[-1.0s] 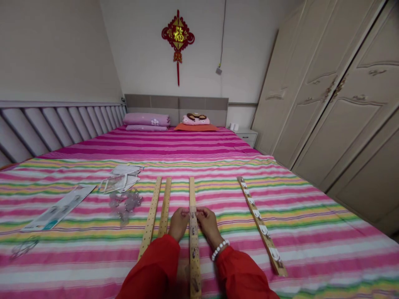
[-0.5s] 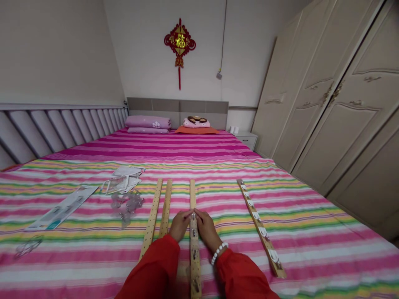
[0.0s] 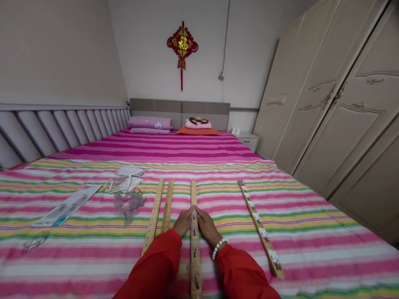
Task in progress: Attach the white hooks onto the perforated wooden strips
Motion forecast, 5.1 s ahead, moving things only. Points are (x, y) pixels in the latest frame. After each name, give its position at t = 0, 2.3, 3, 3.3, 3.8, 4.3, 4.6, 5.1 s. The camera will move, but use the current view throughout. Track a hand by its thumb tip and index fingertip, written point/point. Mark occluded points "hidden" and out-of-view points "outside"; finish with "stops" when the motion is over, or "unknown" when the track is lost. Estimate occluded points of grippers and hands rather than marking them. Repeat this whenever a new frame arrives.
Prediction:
clear adhesive hook: hidden (166, 216) (195, 216) (198, 217) (196, 212) (197, 209) (196, 207) (194, 201)
left hand: (194, 214)/(195, 208) (165, 215)/(163, 214) (191, 217)/(197, 216) (195, 213)/(196, 212) (195, 212)/(194, 202) (194, 209)/(194, 204) (197, 206)/(194, 206) (196, 200)/(192, 202)
right hand: (196, 213)/(192, 206) (202, 214)/(200, 217) (199, 215)/(199, 213) (199, 215)/(200, 213) (199, 211)/(200, 209) (201, 211)/(201, 202) (199, 206)/(198, 197) (197, 199)/(198, 198)

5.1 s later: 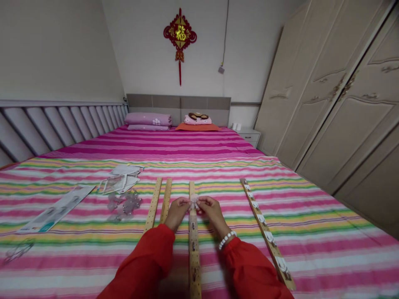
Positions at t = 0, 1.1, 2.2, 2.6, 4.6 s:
clear adhesive hook: (193, 203) (193, 210) (193, 211) (192, 213) (193, 223)
left hand: (195, 202)/(191, 204) (190, 211)/(189, 210) unknown
right hand: (196, 201)/(198, 200) (195, 210)/(194, 208) (195, 208)/(192, 200) (192, 209)/(187, 213) (199, 218)/(200, 221)

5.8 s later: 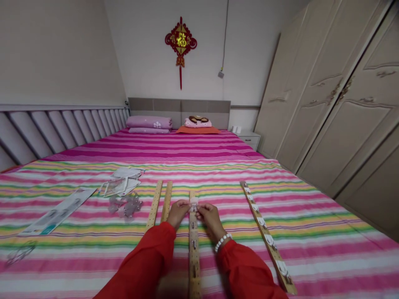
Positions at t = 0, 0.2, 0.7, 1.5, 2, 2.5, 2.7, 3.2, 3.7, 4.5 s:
wide perforated wooden strip: (194, 244) (194, 244) (194, 244) (193, 244) (194, 245) (188, 262) (181, 272) stops
clear adhesive hook: hidden hidden hidden hidden hidden hidden hidden (120, 218) (129, 222) (127, 217)
right hand: (196, 206)/(197, 208) (196, 207)/(197, 209) (196, 209)/(197, 210) (195, 209)/(190, 205) (193, 207)/(190, 203) (197, 213)/(197, 207) stops

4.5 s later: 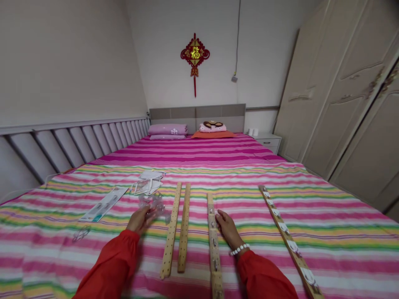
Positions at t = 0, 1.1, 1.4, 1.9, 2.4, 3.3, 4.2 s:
clear adhesive hook: (155, 211) (168, 219) (185, 209) (196, 210) (202, 215) (207, 215) (210, 204)

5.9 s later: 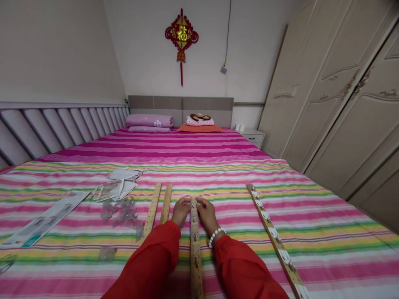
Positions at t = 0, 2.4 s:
left hand: (194, 205)/(192, 201) (90, 292)/(95, 277)

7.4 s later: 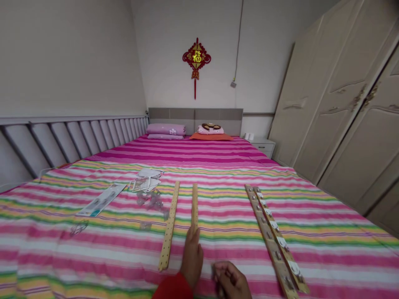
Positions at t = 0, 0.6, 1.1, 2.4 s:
darker perforated wooden strip: (195, 220) (203, 229) stops
clear adhesive hook: (146, 226) (148, 225) (150, 225) (202, 248)
left hand: (199, 247)/(201, 227) (160, 227)/(160, 219) (159, 225)/(152, 214) (203, 248)/(200, 249)
right hand: (217, 265)/(214, 267) (213, 250)/(211, 252) (213, 251)/(212, 254) (206, 248)/(207, 252)

